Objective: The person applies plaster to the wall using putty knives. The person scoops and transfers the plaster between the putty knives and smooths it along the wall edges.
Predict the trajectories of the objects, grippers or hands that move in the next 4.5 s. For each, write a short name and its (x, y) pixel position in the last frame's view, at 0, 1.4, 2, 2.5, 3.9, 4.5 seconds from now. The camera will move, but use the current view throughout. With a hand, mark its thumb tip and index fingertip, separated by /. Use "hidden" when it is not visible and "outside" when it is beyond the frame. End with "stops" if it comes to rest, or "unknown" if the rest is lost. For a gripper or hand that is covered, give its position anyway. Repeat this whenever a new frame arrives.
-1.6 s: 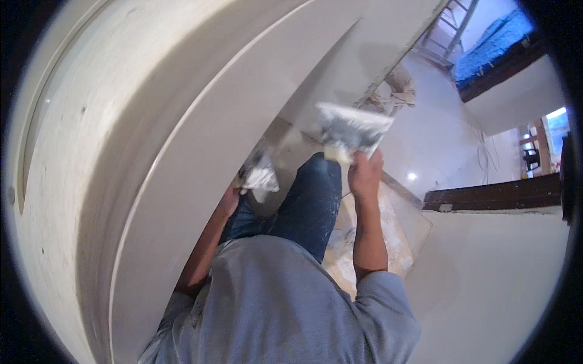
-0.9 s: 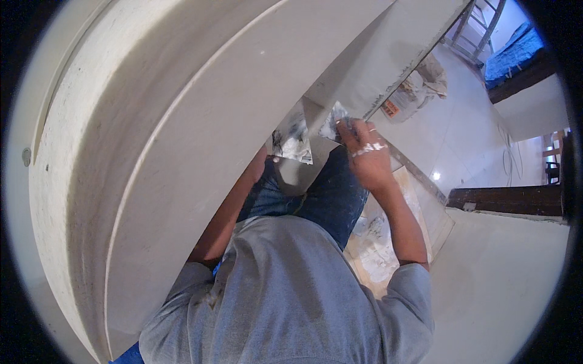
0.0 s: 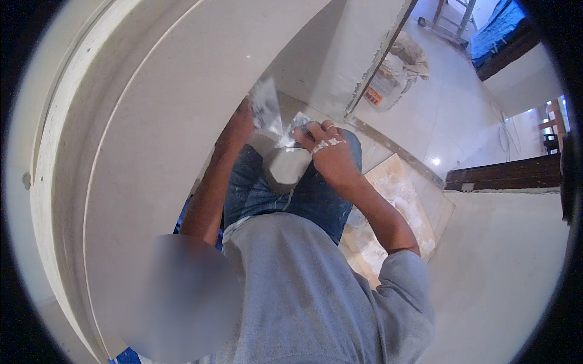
wide metal putty scraper: (265, 107) (226, 128) (240, 129) (228, 133) (236, 122) (250, 96)
wide metal putty scraper: (295, 131) (304, 111) (305, 95) (302, 107) (299, 94) (286, 117)
left hand: (246, 101)/(237, 88) (213, 134)/(206, 122) (227, 127)/(225, 118) (216, 130)/(215, 122) (228, 133)/(227, 118) (240, 99)/(231, 93)
right hand: (312, 150)/(303, 134) (302, 110)/(299, 106) (305, 95)/(302, 91) (303, 106)/(300, 103) (301, 112)/(301, 104) (295, 129)/(293, 117)

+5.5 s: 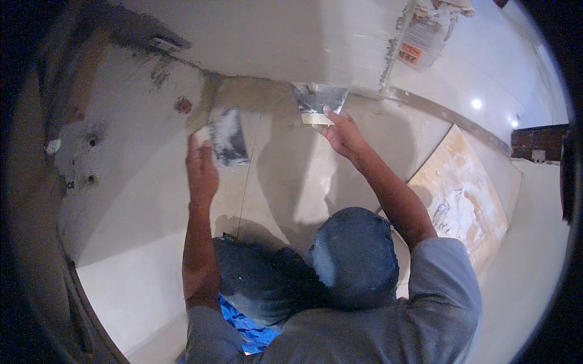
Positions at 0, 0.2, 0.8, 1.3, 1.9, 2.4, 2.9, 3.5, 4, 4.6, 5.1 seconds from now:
wide metal putty scraper: (226, 138) (215, 135) (229, 131) (219, 137) (229, 133) (238, 129) (229, 135) (225, 138) (224, 138) (230, 138) (269, 155)
wide metal putty scraper: (319, 102) (330, 101) (338, 94) (302, 71) (325, 95) (335, 87) (322, 22) (326, 93) (322, 92) (360, 54) (492, 216)
left hand: (205, 145)/(200, 135) (193, 139)/(187, 130) (207, 134)/(198, 123) (202, 137)/(197, 125) (209, 135)/(202, 122) (212, 132)/(207, 121) (208, 135)/(204, 123) (206, 139)/(201, 129) (205, 139)/(200, 128) (211, 135)/(206, 126) (256, 142)/(250, 133)
right hand: (325, 110)/(321, 106) (331, 106)/(330, 103) (330, 99)/(330, 95) (315, 77)/(310, 73) (331, 97)/(328, 93) (332, 90)/(329, 87) (333, 30)/(324, 24) (325, 94)/(324, 91) (322, 92)/(322, 92) (373, 71)/(368, 67) (496, 222)/(497, 217)

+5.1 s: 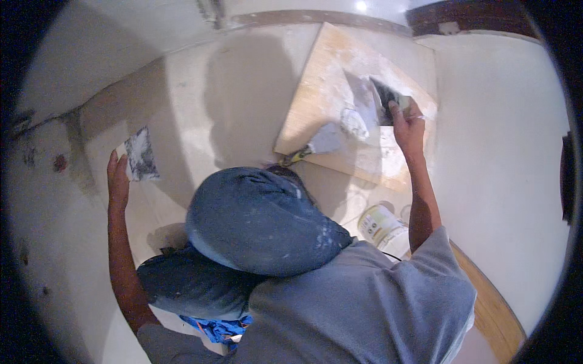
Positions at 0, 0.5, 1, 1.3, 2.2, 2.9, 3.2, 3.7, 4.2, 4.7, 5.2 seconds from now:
wide metal putty scraper: (138, 157) (136, 154) (136, 153) (138, 154) (134, 148) (143, 144) (148, 142) (174, 103) (165, 115) (148, 119) (144, 118)
wide metal putty scraper: (387, 100) (351, 145) (361, 139) (355, 150) (380, 103) (392, 137) (374, 110) (198, 112) (182, 113) (189, 83) (192, 112)
right hand: (395, 105)/(395, 99) (354, 161)/(347, 149) (369, 159)/(358, 148) (368, 163)/(356, 152) (392, 117)/(382, 104) (399, 145)/(394, 135) (381, 119)/(380, 112) (206, 112)/(187, 98) (206, 111)/(177, 104) (203, 98)/(199, 88) (195, 110)/(189, 101)

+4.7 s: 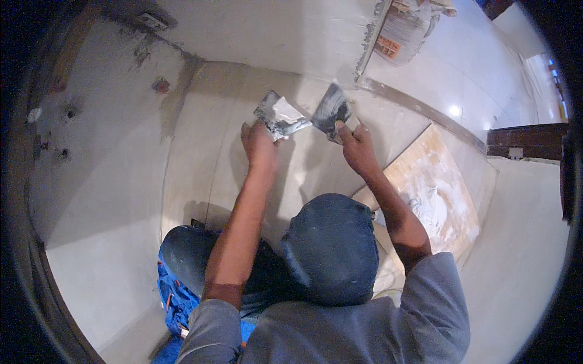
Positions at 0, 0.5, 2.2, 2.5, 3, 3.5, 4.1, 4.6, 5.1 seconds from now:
wide metal putty scraper: (279, 116) (280, 112) (257, 120) (265, 136) (270, 135) (276, 121) (222, 132) (194, 158) (196, 155)
wide metal putty scraper: (333, 112) (326, 138) (306, 142) (292, 137) (297, 133) (310, 133) (325, 105) (309, 90) (307, 83)
left hand: (263, 118)/(262, 115) (258, 119)/(260, 112) (253, 116)/(254, 104) (259, 115)/(253, 109) (256, 120)/(255, 113) (260, 116)/(274, 114) (208, 124)/(212, 115) (181, 158)/(186, 146) (179, 151)/(188, 140)
right hand: (339, 132)/(338, 122) (331, 138)/(328, 126) (335, 138)/(311, 137) (317, 138)/(295, 138) (325, 137)/(304, 136) (333, 110)/(315, 109) (335, 111)/(331, 105) (310, 92)/(309, 92) (304, 86)/(303, 82)

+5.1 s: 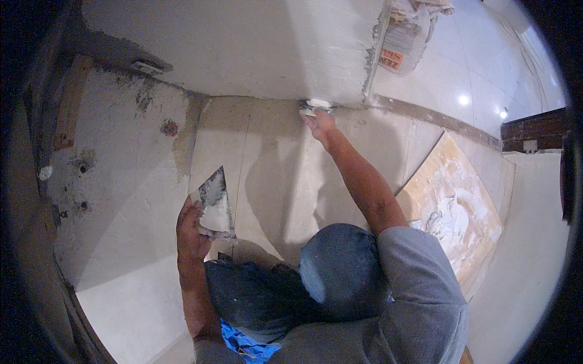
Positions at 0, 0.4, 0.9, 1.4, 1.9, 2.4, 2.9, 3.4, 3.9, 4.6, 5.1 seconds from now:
wide metal putty scraper: (214, 206) (223, 203) (226, 203) (226, 204) (219, 208) (222, 206) (223, 203) (228, 204) stops
wide metal putty scraper: (316, 107) (319, 104) (324, 76) (324, 116) (312, 99) (319, 109) (322, 114) (322, 101) (320, 110) (326, 66) (323, 113)
left hand: (196, 205)/(204, 191) (201, 202)/(205, 189) (205, 201)/(210, 187) (204, 203)/(206, 189) (204, 205)/(210, 193) (204, 204)/(210, 189) (204, 201)/(212, 188) (208, 200)/(216, 188) stops
right hand: (313, 111)/(311, 106) (312, 106)/(309, 103) (331, 84)/(325, 80) (321, 121)/(318, 116) (320, 102)/(318, 96) (319, 110)/(316, 106) (323, 114)/(319, 108) (324, 104)/(322, 97) (323, 107)/(319, 103) (340, 73)/(333, 69) (324, 113)/(319, 109)

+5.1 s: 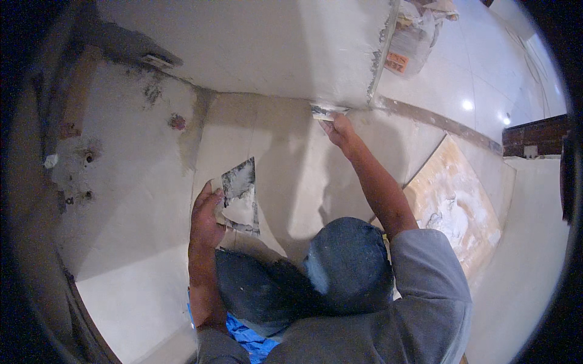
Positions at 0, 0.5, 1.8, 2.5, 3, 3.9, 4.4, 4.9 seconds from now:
wide metal putty scraper: (328, 112) (302, 88) (322, 98) (339, 113) (332, 113) (337, 120) (315, 101) (357, 78)
right hand: (328, 113)/(324, 108) (313, 89)/(309, 84) (330, 97)/(327, 94) (347, 120)/(341, 114) (337, 112)/(335, 110) (342, 121)/(339, 117) (322, 100)/(320, 95) (367, 94)/(358, 85)

